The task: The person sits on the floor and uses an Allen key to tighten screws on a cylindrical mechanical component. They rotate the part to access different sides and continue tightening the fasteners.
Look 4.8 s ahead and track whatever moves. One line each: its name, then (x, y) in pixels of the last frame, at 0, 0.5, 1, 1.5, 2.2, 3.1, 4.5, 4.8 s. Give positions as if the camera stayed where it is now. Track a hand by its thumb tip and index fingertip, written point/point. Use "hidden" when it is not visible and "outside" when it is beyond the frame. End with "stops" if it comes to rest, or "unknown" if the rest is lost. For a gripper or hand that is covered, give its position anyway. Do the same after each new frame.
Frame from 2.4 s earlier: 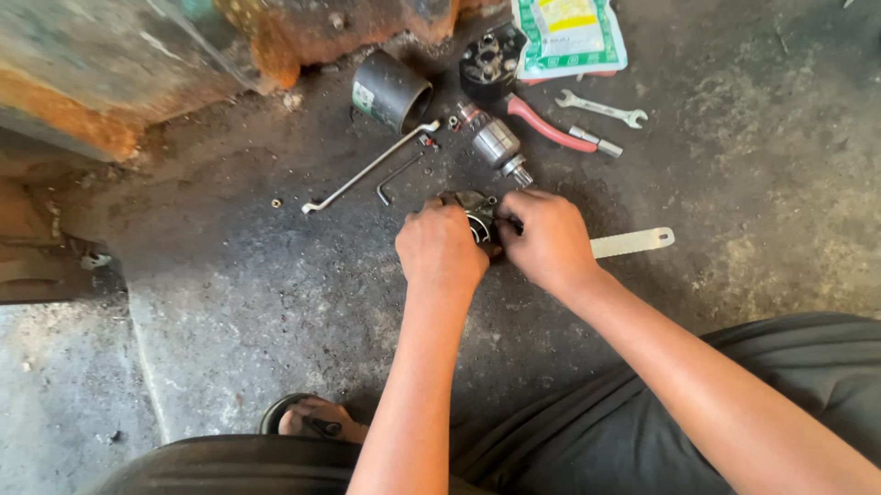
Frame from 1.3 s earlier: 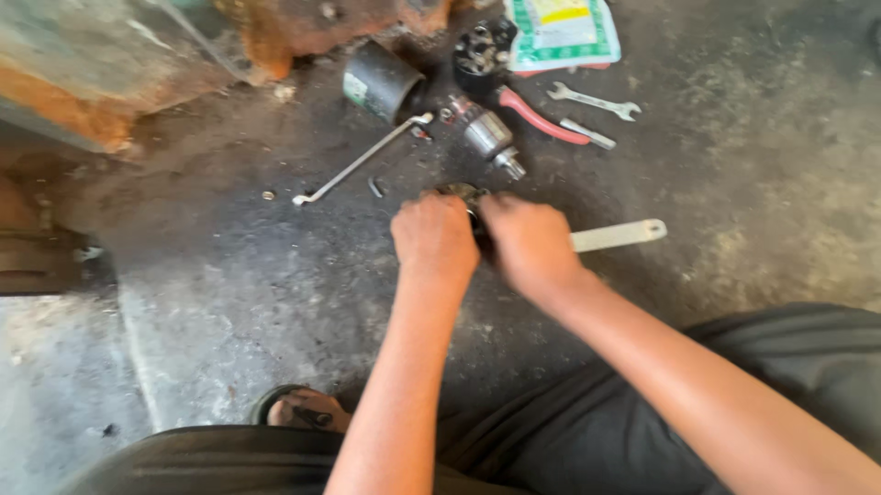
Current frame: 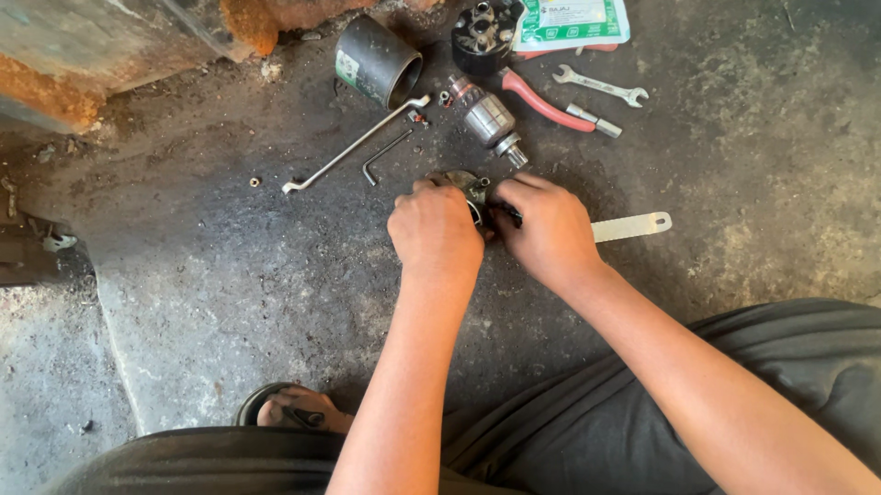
left hand: (484, 237)/(440, 208) (483, 235)/(440, 205) (478, 236)/(449, 208) (473, 239)/(448, 202) (468, 225)/(442, 201) (469, 226)/(449, 190) (469, 217)/(447, 194) (469, 220)/(449, 202)

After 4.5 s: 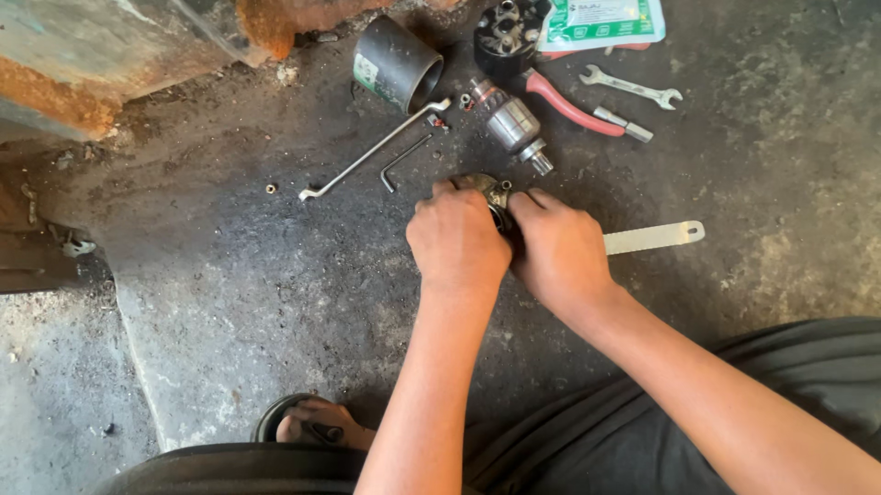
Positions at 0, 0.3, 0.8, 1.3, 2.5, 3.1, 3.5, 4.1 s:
right hand: (513, 237)/(520, 221) (514, 231)/(521, 219) (520, 227)/(523, 220) (519, 221)/(512, 206) (518, 228)/(524, 218) (514, 230)/(515, 212) (526, 211)/(525, 201) (524, 221)/(532, 210)

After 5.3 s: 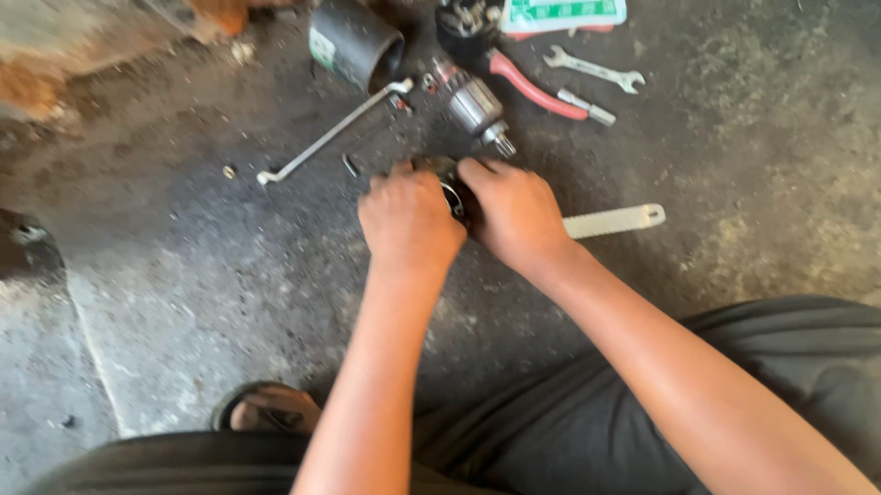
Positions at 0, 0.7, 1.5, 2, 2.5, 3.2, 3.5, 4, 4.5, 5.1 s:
right hand: (474, 209)/(474, 187) (474, 202)/(485, 189) (476, 198)/(484, 195) (484, 208)/(490, 199) (478, 212)/(490, 203) (483, 211)/(493, 204) (479, 210)/(491, 201) (483, 210)/(490, 202) (475, 209)/(480, 199) (474, 210)/(477, 198)

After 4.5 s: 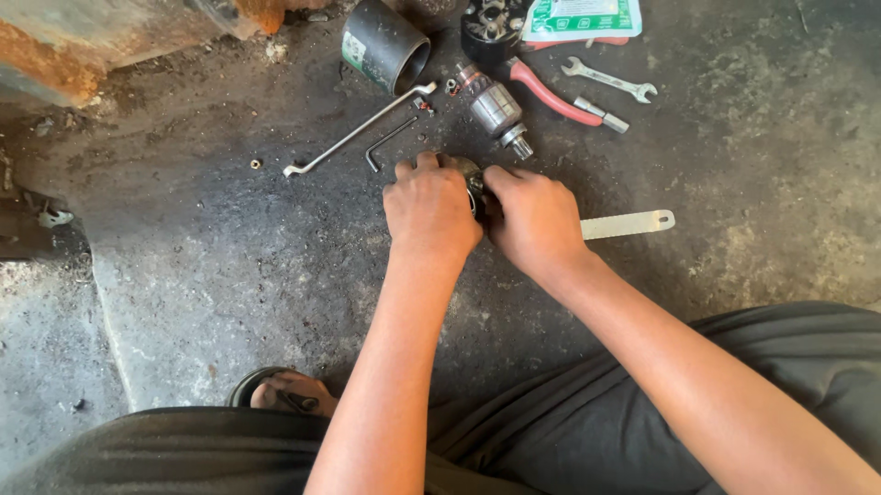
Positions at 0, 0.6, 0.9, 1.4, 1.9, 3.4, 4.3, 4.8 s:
left hand: (465, 222)/(444, 179) (463, 212)/(443, 187) (460, 206)/(442, 183) (461, 207)/(454, 176) (459, 201)/(445, 188) (461, 212)/(441, 188) (459, 212)/(439, 183) (457, 205)/(443, 180)

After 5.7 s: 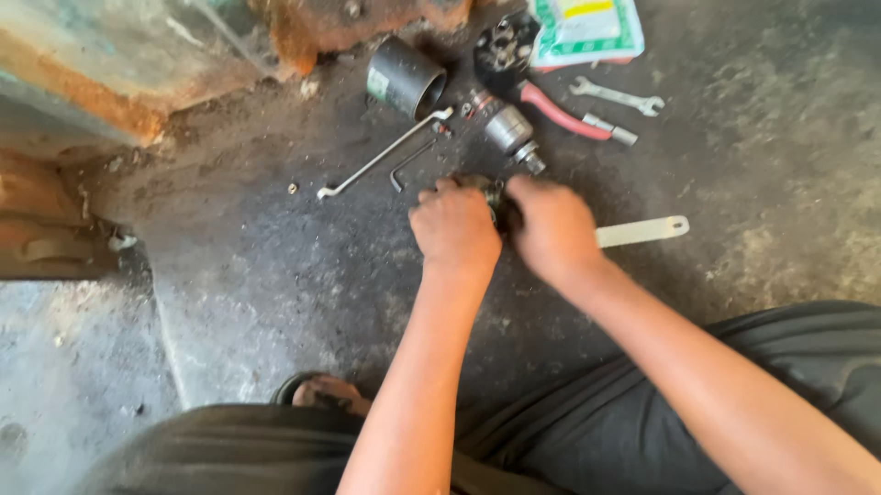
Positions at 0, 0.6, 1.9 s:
round metal motor housing: (478, 205) (464, 182) (530, 105)
small green-handled screwdriver: hidden (541, 175) (581, 162)
left hand: (478, 227)/(459, 205) (495, 217)/(451, 187) (534, 165)/(491, 37)
right hand: (515, 210)/(518, 202) (528, 172)/(536, 168) (576, 141)/(549, 124)

